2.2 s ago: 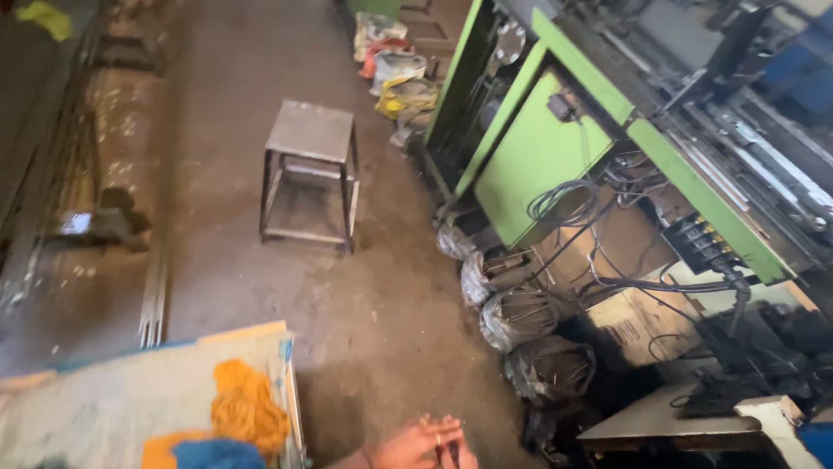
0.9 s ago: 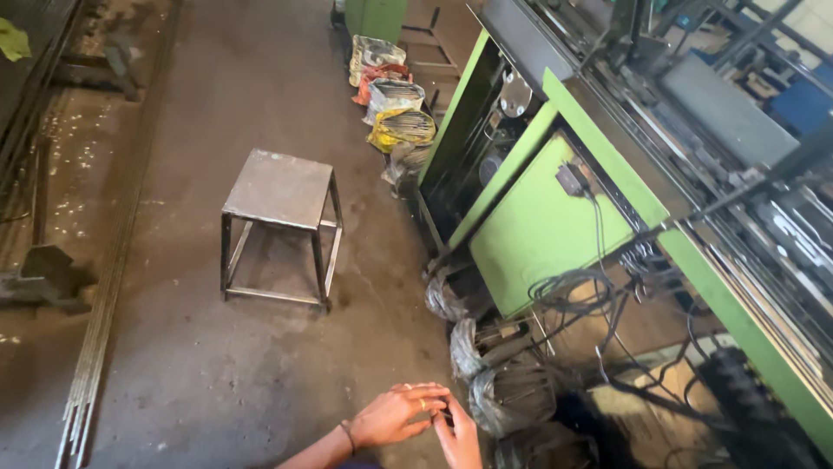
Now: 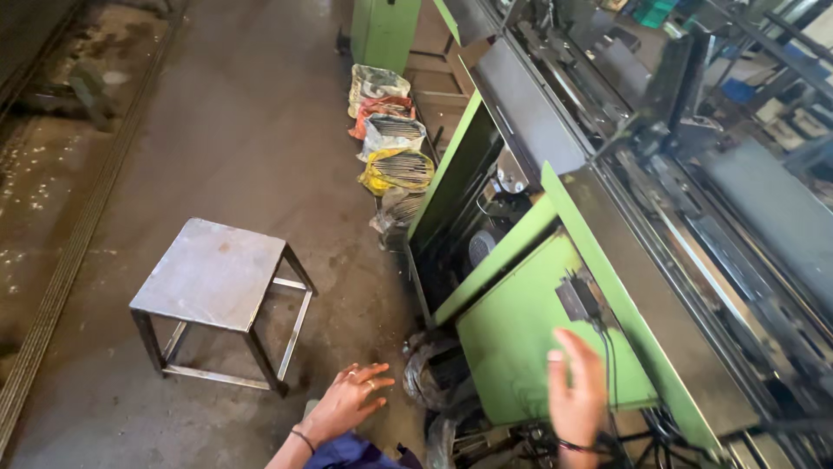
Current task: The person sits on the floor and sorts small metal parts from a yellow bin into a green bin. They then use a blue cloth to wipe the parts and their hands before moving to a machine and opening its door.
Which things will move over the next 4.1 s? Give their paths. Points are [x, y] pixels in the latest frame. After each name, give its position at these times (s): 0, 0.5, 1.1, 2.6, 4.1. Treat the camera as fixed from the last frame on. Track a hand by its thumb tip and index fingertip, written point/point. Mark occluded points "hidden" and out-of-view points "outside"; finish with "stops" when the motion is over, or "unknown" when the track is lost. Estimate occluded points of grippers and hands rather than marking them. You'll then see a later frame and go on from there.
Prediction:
left hand: [383, 402]/[392, 382] [442, 250]/[447, 246] [513, 209]/[510, 207] [487, 237]/[485, 233] outside
right hand: [554, 353]/[561, 334] [599, 272]/[618, 253] [542, 225]/[569, 209] [527, 220]/[548, 194] outside

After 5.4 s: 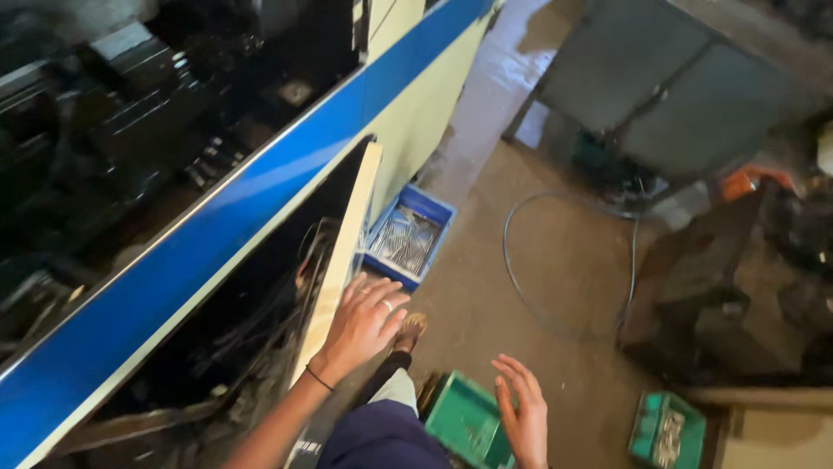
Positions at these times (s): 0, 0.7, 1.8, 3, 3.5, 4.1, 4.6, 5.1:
left hand: [402, 314]/[404, 298] [434, 40]/[421, 10] [361, 5]/[347, 11] outside outside outside outside outside
right hand: [501, 380]/[499, 363] [515, 205]/[511, 195] [474, 3]/outside outside outside outside outside outside

